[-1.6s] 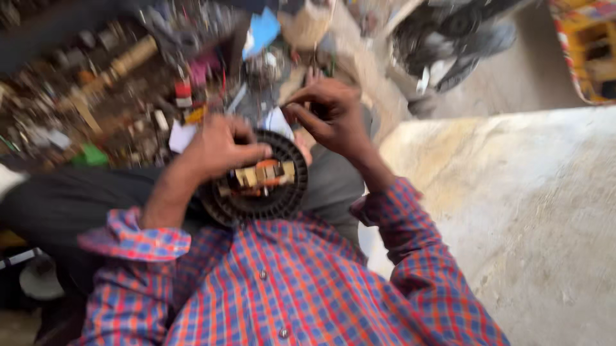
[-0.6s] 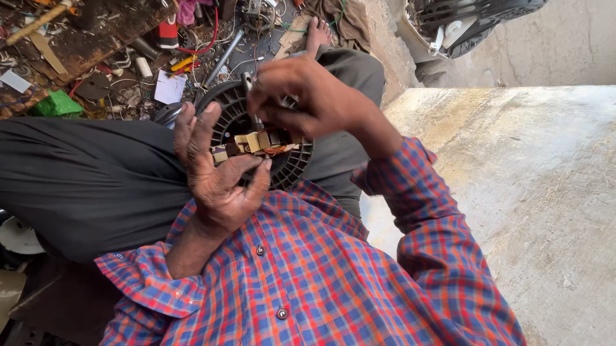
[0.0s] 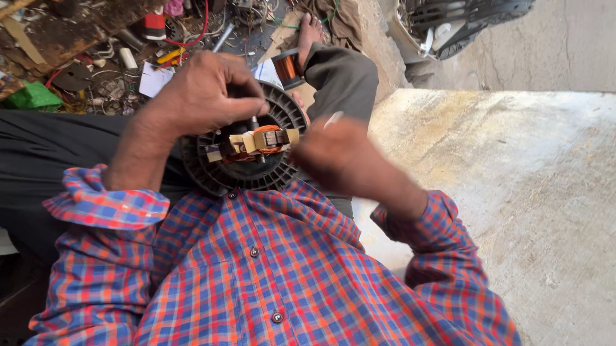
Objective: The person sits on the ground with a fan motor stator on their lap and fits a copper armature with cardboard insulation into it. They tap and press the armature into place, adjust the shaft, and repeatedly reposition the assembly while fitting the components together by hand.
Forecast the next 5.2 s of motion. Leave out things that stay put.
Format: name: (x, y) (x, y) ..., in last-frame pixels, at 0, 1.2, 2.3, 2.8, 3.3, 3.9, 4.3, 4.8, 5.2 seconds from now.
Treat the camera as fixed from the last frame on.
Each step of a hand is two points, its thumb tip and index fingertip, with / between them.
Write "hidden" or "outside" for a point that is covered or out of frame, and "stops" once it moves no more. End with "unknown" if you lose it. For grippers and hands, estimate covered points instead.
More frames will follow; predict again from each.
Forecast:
small spool of copper wire: (288, 68) (290, 67) (292, 72) (293, 79) (297, 81) (293, 76) stops
left hand: (257, 109)/(255, 101) (280, 111)/(261, 101) (289, 109)/(267, 95) (270, 192)/(274, 179) (284, 106)/(266, 93) (267, 193)/(271, 182) (238, 169)/(232, 166) (139, 83)/(120, 57) (201, 107)/(184, 86)
right hand: (302, 164)/(298, 157) (296, 13)/(308, 4) (319, 53)/(321, 46) (299, 201)/(286, 191) (306, 39)/(310, 33) (293, 198)/(292, 189) (253, 72)/(258, 71) (298, 63)/(312, 32) (219, 62)/(219, 38)

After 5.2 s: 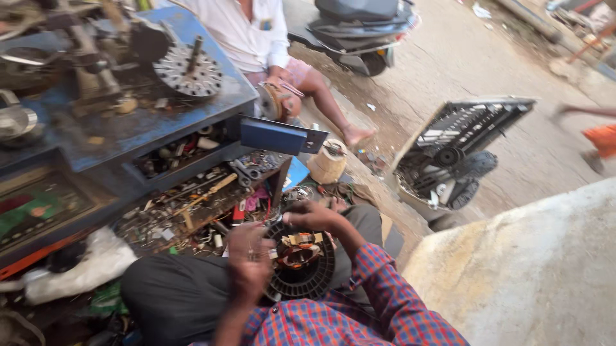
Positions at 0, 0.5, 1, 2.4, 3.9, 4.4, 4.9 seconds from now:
left hand: (269, 238)/(262, 226) (304, 257)/(309, 243) (300, 262)/(287, 229) (295, 268)/(297, 260) (305, 260)/(305, 251) (290, 273)/(297, 255) (283, 255)/(275, 237)
right hand: (279, 217)/(278, 209) (266, 221)/(278, 222) (277, 216)/(287, 202) (304, 266)/(299, 248) (309, 265)/(302, 243) (305, 240)/(293, 241) (306, 235)/(291, 226)

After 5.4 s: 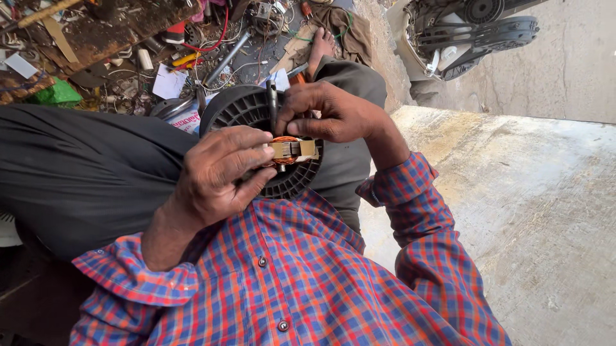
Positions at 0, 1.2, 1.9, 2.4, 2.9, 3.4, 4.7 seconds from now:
copper-wound motor core with shaft and cardboard insulation: (281, 151) (280, 152) (269, 148) (275, 150) (274, 151) (268, 149) (285, 154)
small spool of copper wire: (298, 78) (310, 86) (308, 82) (316, 85) (319, 85) (323, 85) (325, 94)
left hand: (276, 172)/(271, 154) (278, 174)/(274, 153) (277, 126)/(272, 117) (296, 179)/(298, 168) (273, 170)/(265, 171) (272, 116)/(265, 108) (297, 176)/(297, 165)
right hand: (287, 133)/(277, 132) (331, 75)/(331, 83) (320, 160)/(322, 154) (314, 218)/(300, 205) (276, 87)/(280, 85) (317, 159)/(319, 151) (314, 239)/(293, 219)

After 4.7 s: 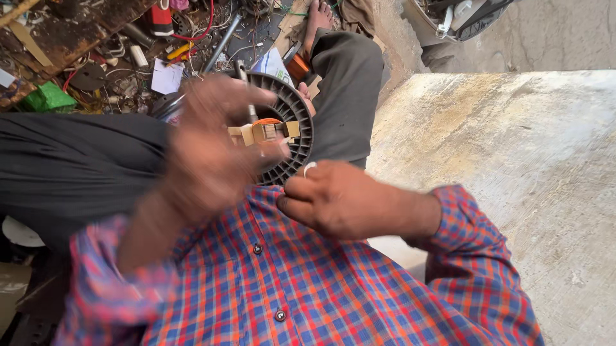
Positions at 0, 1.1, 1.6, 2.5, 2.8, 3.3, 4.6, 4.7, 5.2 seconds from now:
left hand: (278, 156)/(278, 145) (284, 176)/(273, 173) (247, 154)/(240, 157) (282, 181)/(279, 166) (253, 156)/(246, 154) (268, 99)/(262, 87) (262, 154)/(252, 156) (263, 150)/(251, 156) (254, 101)/(254, 93)
right hand: (306, 220)/(281, 202) (338, 114)/(352, 101) (258, 31)/(265, 30) (306, 205)/(278, 196) (255, 73)/(262, 64) (305, 133)/(310, 126) (268, 75)/(280, 64) (253, 61)/(262, 52) (300, 145)/(295, 136)

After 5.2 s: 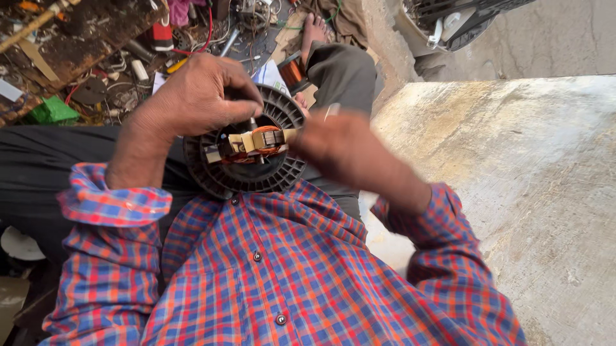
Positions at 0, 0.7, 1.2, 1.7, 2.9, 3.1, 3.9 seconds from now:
small spool of copper wire: (293, 72) (289, 72) (286, 72) hidden (250, 73) stops
left hand: (252, 111)/(251, 103) (252, 161)/(241, 159) (262, 119)/(256, 104) (258, 163)/(255, 161) (254, 160)/(253, 158) (238, 108)/(234, 107) (266, 166)/(257, 159)
right hand: (297, 151)/(292, 143) (256, 68)/(258, 65) (298, 193)/(279, 179) (265, 118)/(260, 108) (263, 99)/(261, 91) (277, 73)/(277, 71) (274, 153)/(268, 143)

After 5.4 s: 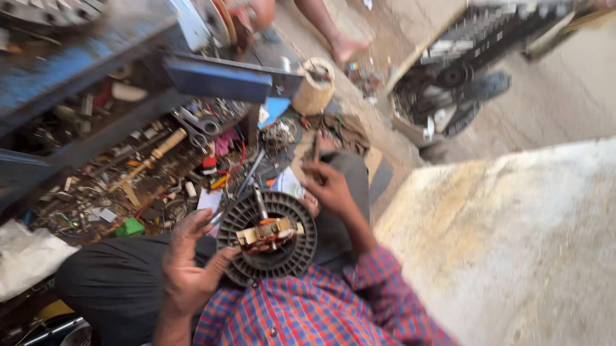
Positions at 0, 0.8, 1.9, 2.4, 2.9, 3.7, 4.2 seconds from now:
left hand: (229, 250)/(203, 216) (201, 205)/(211, 181) (197, 204)/(199, 186) (182, 199)/(192, 188) (278, 232)/(281, 219) (258, 251)/(257, 235) (267, 248)/(262, 229)
right hand: (293, 176)/(295, 156) (284, 175)/(288, 171) (284, 177)/(290, 169) (298, 182)/(307, 148) (319, 208)/(318, 173) (288, 236)/(286, 223) (297, 227)/(290, 215)

